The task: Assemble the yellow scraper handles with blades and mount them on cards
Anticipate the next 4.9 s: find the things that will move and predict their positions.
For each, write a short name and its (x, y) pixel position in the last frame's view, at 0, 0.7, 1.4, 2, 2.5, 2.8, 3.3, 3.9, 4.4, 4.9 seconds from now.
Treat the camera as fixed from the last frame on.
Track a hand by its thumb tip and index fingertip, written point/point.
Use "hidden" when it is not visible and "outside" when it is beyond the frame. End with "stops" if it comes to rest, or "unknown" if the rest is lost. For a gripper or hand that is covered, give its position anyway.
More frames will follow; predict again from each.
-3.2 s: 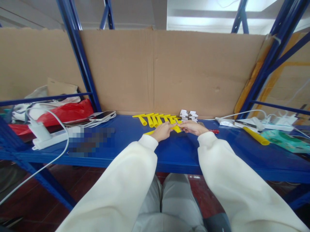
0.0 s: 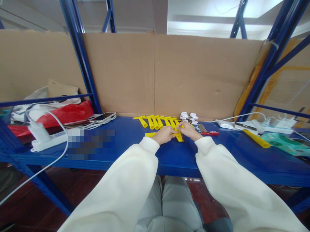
yellow scraper handle: (171, 134) (169, 130) (164, 125) (165, 121) (166, 123) (168, 119) (166, 134) stops
left hand: (173, 136)/(178, 133) (172, 131)/(175, 126) (168, 123)/(171, 117) (168, 120)/(169, 120) (169, 122)/(170, 121) (172, 119)/(173, 121) (177, 121)/(173, 123) (174, 127)/(174, 125) stops
right hand: (178, 128)/(176, 129) (174, 130)/(176, 128) (198, 123)/(197, 124) (200, 129)/(200, 128) (199, 129)/(199, 127) (200, 128)/(198, 128) (199, 128)/(196, 128) (177, 122)/(179, 124) (177, 124)/(178, 126) (177, 124)/(178, 122)

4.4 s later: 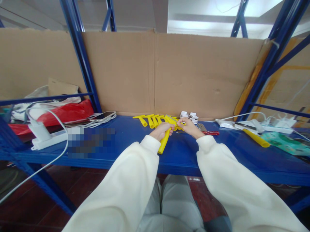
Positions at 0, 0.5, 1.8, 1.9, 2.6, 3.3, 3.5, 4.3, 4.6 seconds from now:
red-handled screwdriver: (203, 133) (203, 133) (202, 133) (202, 133) (198, 123) (196, 121) stops
left hand: (174, 127)/(174, 125) (174, 127)/(175, 125) (170, 125)/(169, 123) stops

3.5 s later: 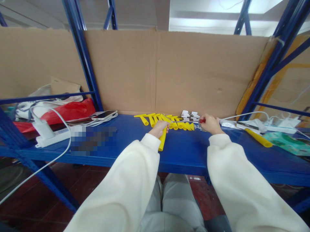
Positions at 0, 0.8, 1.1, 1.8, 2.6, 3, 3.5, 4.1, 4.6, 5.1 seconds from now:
red-handled screwdriver: (198, 121) (198, 120) (197, 120) (193, 121) (193, 121) (193, 122) (193, 123) stops
left hand: (170, 125)/(170, 122) (170, 124)/(169, 123) (170, 125)/(169, 122) (167, 127)/(169, 126) (167, 128)/(167, 127) stops
right hand: (202, 122)/(200, 121) (202, 122)/(200, 120) (202, 122)/(200, 121) (199, 124)/(197, 121) (199, 122)/(198, 119) (197, 122)/(196, 121) (199, 125)/(197, 122) stops

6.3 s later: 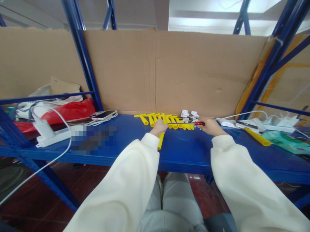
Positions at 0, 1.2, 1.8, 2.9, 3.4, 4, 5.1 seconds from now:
right hand: (198, 125)/(197, 124) (194, 129)/(196, 130) (192, 130)/(197, 131) (192, 131)/(197, 131) stops

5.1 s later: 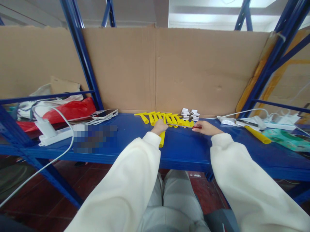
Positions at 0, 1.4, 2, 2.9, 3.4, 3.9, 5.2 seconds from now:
yellow scraper handle: (163, 131) (164, 130) (164, 128) (172, 126) (172, 126) (175, 127) (176, 127)
left hand: (166, 127)/(166, 126) (166, 122)/(167, 122) (165, 118)/(166, 118) (171, 128)/(179, 121) (171, 128)/(180, 121) (173, 128)/(180, 124) (174, 128)/(180, 124)
right hand: (190, 129)/(196, 130) (191, 129)/(196, 131) (190, 132)/(193, 132) (190, 131)/(191, 131) (197, 124)/(195, 125) (197, 126)/(194, 126) (194, 128)/(196, 128)

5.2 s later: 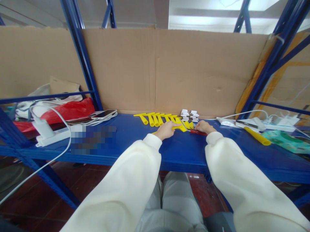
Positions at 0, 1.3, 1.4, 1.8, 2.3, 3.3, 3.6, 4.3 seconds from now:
right hand: (194, 129)/(195, 129) (181, 126)/(182, 128) (181, 126)/(182, 128) (181, 127)/(181, 129) (181, 128)/(181, 129) (181, 127)/(181, 128) (181, 123)/(182, 122) (180, 121)/(180, 121)

